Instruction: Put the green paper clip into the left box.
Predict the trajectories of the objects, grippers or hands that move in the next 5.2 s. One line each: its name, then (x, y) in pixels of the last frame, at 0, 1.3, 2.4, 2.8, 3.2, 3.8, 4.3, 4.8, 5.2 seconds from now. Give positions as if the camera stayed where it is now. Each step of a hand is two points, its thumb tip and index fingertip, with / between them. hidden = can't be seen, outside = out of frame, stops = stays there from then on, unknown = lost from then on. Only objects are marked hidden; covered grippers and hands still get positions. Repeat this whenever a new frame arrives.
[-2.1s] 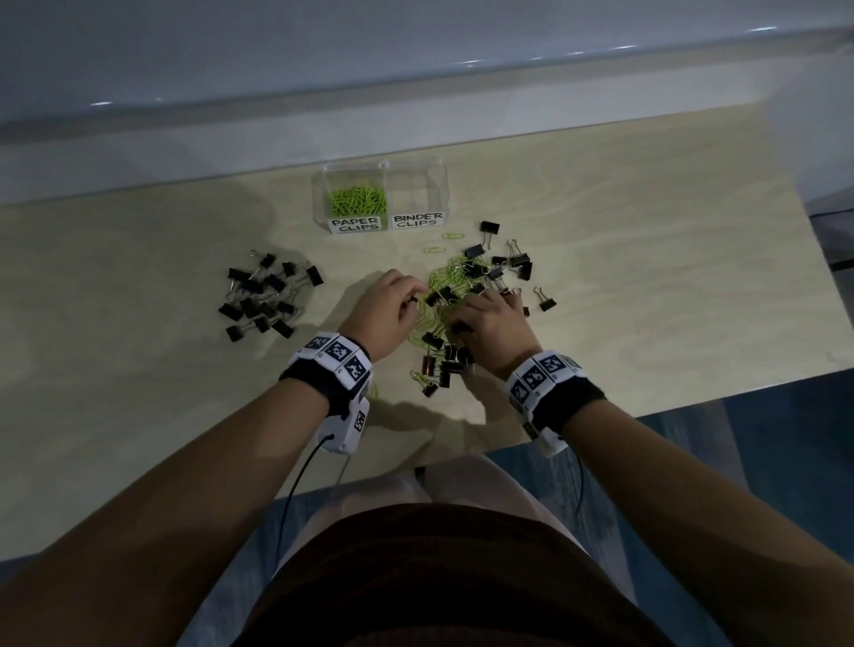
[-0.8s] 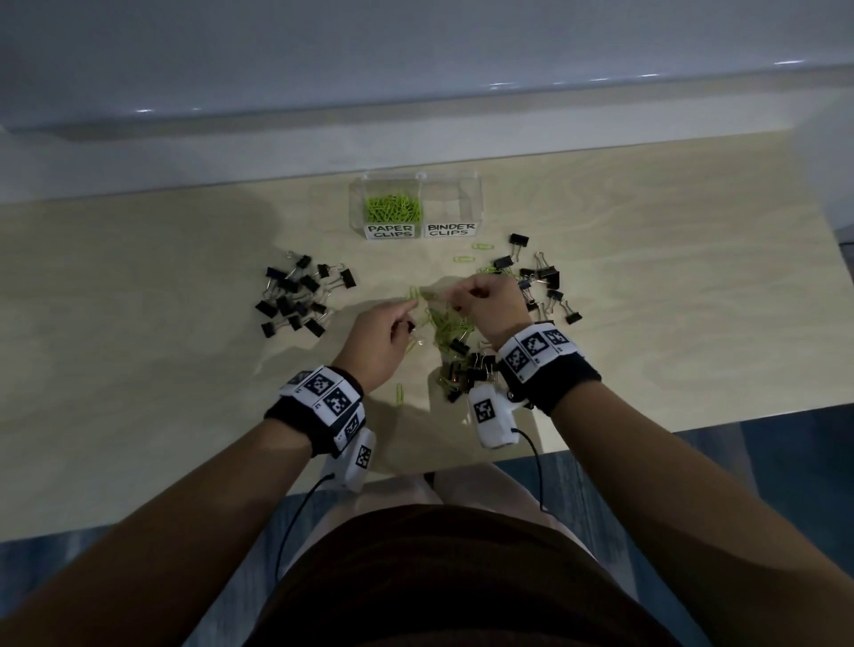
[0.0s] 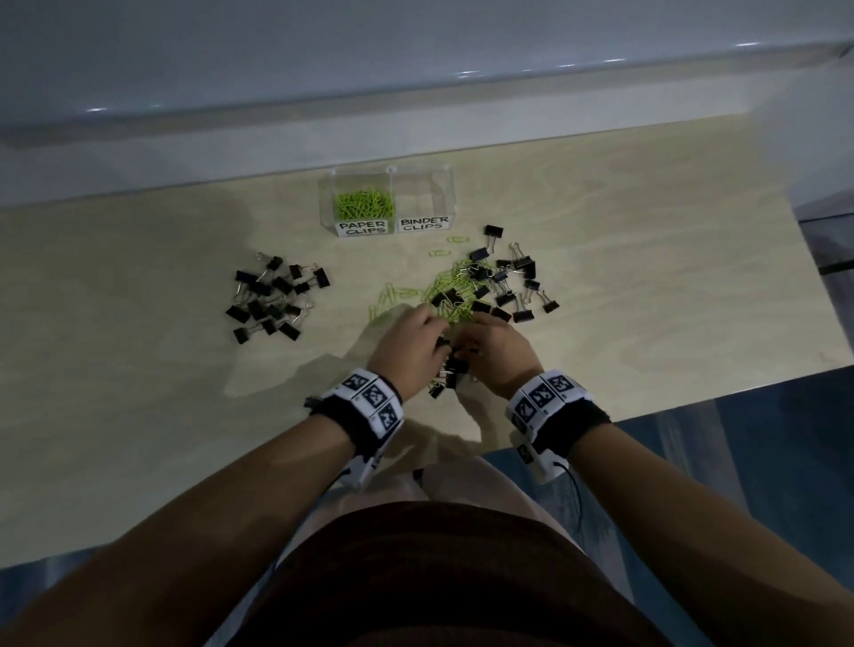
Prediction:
bunch of green paper clips: hidden hidden hidden hidden hidden hidden (408, 312) (426, 301) (379, 195)
bunch of green paper clips: hidden hidden hidden hidden hidden hidden (392, 311) (387, 271) (384, 238)
left hand: (449, 344)/(447, 326) (442, 377)/(452, 354) (443, 413)/(475, 402) (391, 382)/(415, 366) (345, 388)/(335, 335) (368, 326)/(372, 302) (401, 339)/(390, 281) (400, 315)/(399, 307) (381, 291)/(379, 289)
right hand: (462, 352)/(453, 345) (484, 364)/(470, 360) (510, 377)/(501, 367) (501, 349)/(494, 350) (463, 382)/(456, 374) (400, 343)/(403, 318) (422, 332)/(398, 301) (440, 305)/(436, 304) (385, 191)/(383, 197)

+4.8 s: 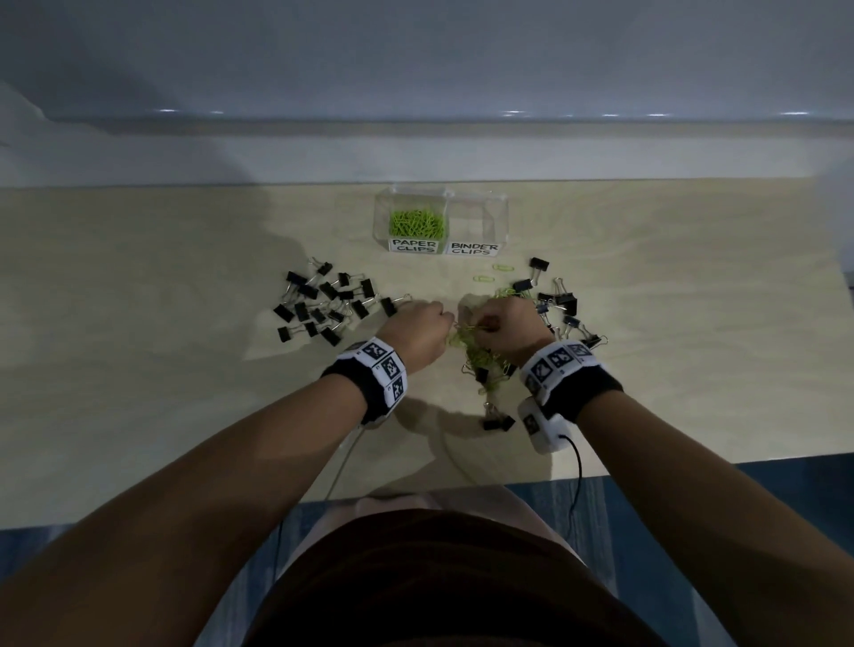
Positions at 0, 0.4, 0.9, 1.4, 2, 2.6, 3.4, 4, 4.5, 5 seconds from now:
bunch of green paper clips: (466, 324) (437, 218) hidden hidden hidden hidden hidden hidden hidden hidden
bunch of green paper clips: (432, 290) (434, 258) (435, 216) hidden hidden hidden hidden hidden hidden hidden
bunch of green paper clips: hidden hidden hidden (472, 337) (471, 333) (425, 202) hidden hidden hidden hidden
left hand: (439, 334)/(438, 326) (425, 310)/(423, 308) (439, 215)/(436, 211) (427, 360)/(432, 318) (437, 333)/(447, 321) (404, 204)/(401, 201) (487, 382)/(492, 371) (415, 313)/(422, 294) (502, 354)/(509, 330) (500, 343)/(493, 340)
right hand: (480, 330)/(475, 328) (443, 215)/(440, 220) (499, 307)/(486, 313) (476, 361)/(468, 317) (484, 335)/(474, 326) (437, 203)/(429, 190) (516, 381)/(509, 375) (587, 350)/(580, 351) (540, 350)/(523, 334) (543, 356)/(536, 346)

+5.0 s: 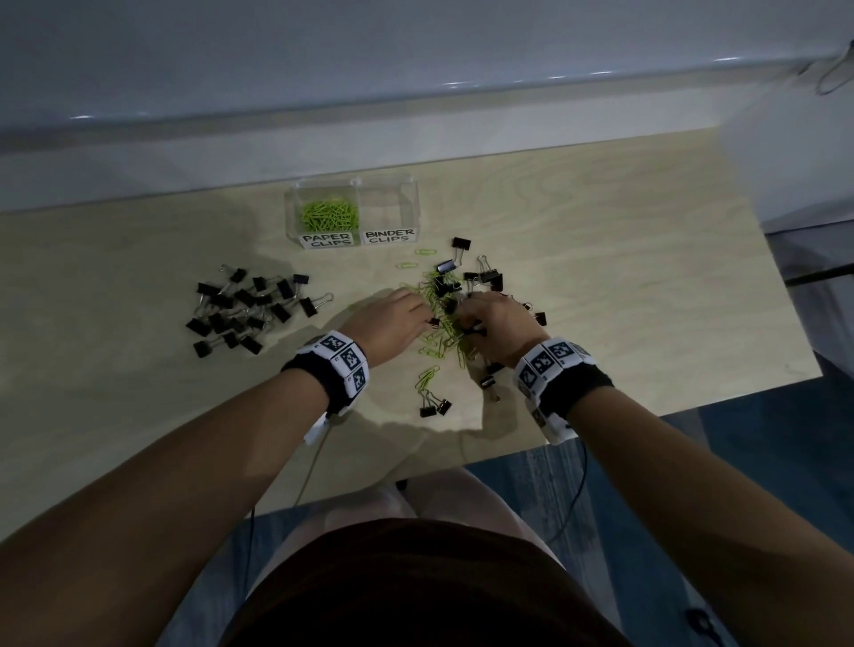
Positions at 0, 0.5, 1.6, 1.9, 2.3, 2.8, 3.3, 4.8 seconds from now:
black binder clip: hidden (429, 322) (350, 311) (327, 309) stops
bunch of green paper clips: hidden hidden hidden hidden hidden (403, 334) (397, 327) (312, 201)
bunch of green paper clips: hidden hidden hidden hidden hidden (439, 338) (418, 327) (351, 203)
left hand: (425, 329)/(420, 326) (294, 303)/(287, 305) (339, 300)/(349, 278) (379, 355)/(389, 335) (422, 423)/(438, 422) (348, 352)/(352, 341) (390, 335)/(394, 310) (317, 206)/(316, 211)
right hand: (472, 335)/(464, 326) (531, 317)/(536, 310) (481, 358)/(465, 332) (483, 360)/(479, 337) (513, 335)/(520, 319) (455, 375)/(458, 348) (422, 354)/(421, 332) (356, 200)/(355, 202)

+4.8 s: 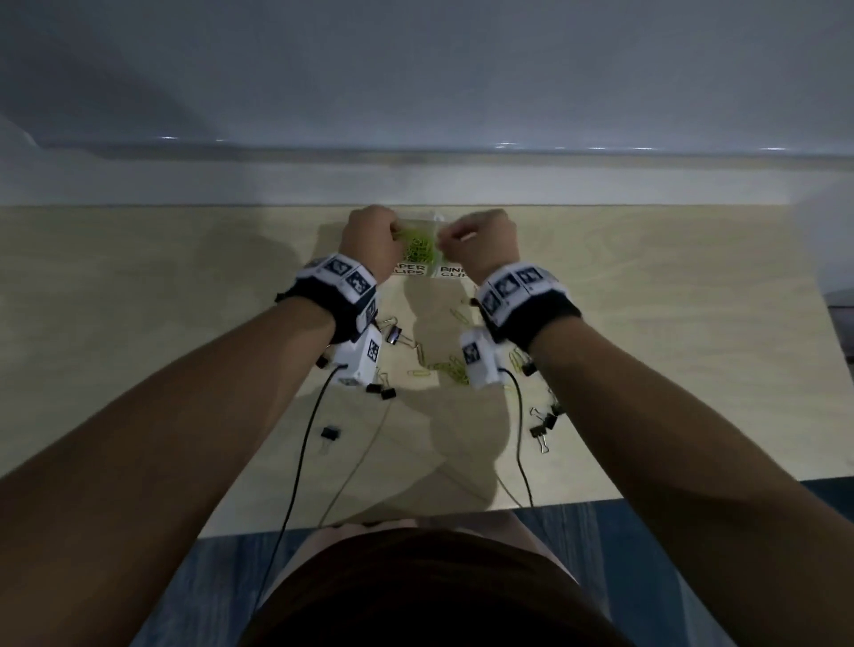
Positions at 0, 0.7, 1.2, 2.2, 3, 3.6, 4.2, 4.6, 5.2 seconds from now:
black binder clip: hidden hidden hidden hidden (495, 321) (438, 308) (413, 311) stops
bunch of green paper clips: hidden hidden (478, 375) (431, 240) hidden hidden hidden hidden hidden
left hand: (404, 238)/(401, 242) (430, 361)/(437, 350) (456, 388)/(449, 334) (415, 296)/(412, 292) (499, 329)/(501, 312) (448, 311)/(454, 299) (499, 326)/(497, 316) (464, 304)/(468, 291) (446, 296)/(447, 290)
right hand: (442, 237)/(440, 239) (461, 373)/(446, 356) (477, 404)/(483, 366) (427, 247)/(431, 242) (515, 333)/(514, 322) (552, 334)/(543, 335) (517, 303)/(510, 303) (573, 304)/(563, 305) (523, 306)/(504, 286)

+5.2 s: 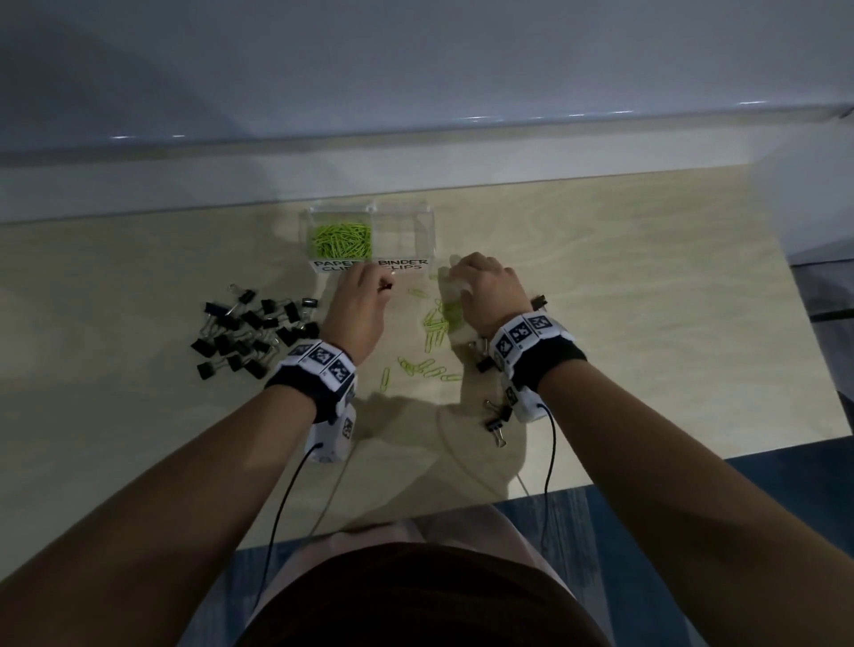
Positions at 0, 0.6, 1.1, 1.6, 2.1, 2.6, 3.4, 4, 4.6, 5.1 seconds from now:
bunch of green paper clips: (439, 324) (443, 351) (434, 356) (440, 356) (377, 245) hidden hidden hidden hidden hidden
bunch of green paper clips: (427, 370) (427, 370) (409, 360) (426, 355) (390, 297) (350, 234) hidden hidden hidden hidden
left hand: (386, 291)/(387, 284) (407, 338)/(425, 314) (407, 378)/(405, 323) (427, 355)/(423, 347) (371, 308)/(368, 309) (351, 234)/(346, 222) (459, 366)/(470, 345) (388, 369)/(390, 329) (408, 366)/(407, 352) (382, 349)/(395, 336)
right hand: (471, 295)/(451, 275) (471, 331)/(451, 317) (441, 388)/(434, 337) (453, 366)/(445, 356) (384, 256)/(383, 247) (427, 317)/(418, 319) (523, 374)/(516, 362) (428, 394)/(434, 355) (425, 371)/(419, 368) (427, 338)/(424, 336)

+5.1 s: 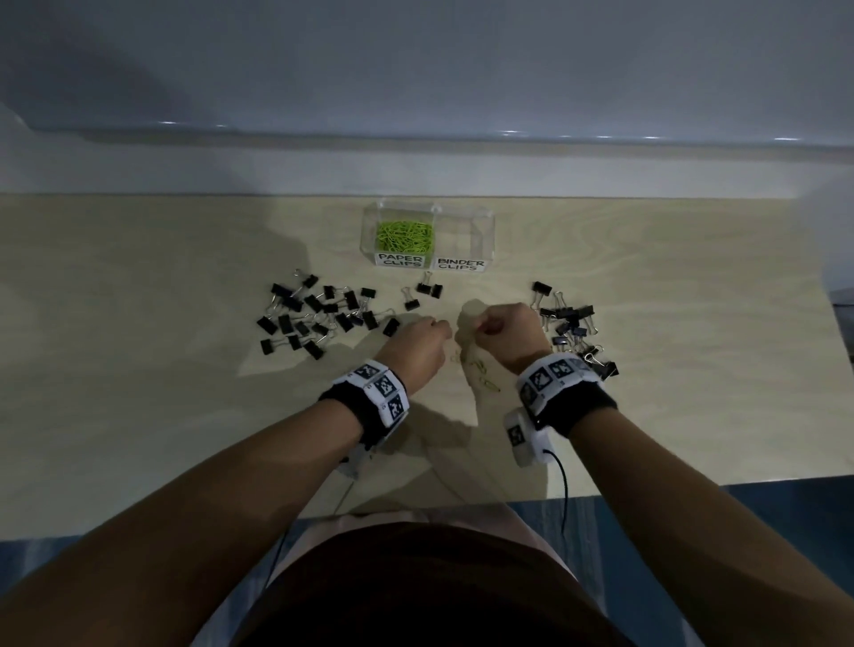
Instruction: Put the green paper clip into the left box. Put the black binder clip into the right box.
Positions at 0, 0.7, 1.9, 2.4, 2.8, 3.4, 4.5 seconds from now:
bunch of black binder clips: hidden hidden hidden hidden (425, 290) (426, 330) (461, 246)
bunch of black binder clips: (287, 320) (287, 320) (287, 320) (288, 321) (290, 322) (349, 328) hidden
left hand: (434, 342)/(446, 332) (441, 291)/(445, 281) (434, 291)/(431, 296) (347, 238)/(348, 232) (316, 339)/(289, 293) (353, 334)/(355, 318) (420, 239)/(423, 234)
right hand: (478, 336)/(475, 334) (487, 320)/(483, 316) (501, 392)/(495, 382) (444, 257)/(438, 259) (419, 287)/(414, 275) (429, 331)/(423, 322) (493, 292)/(482, 288)

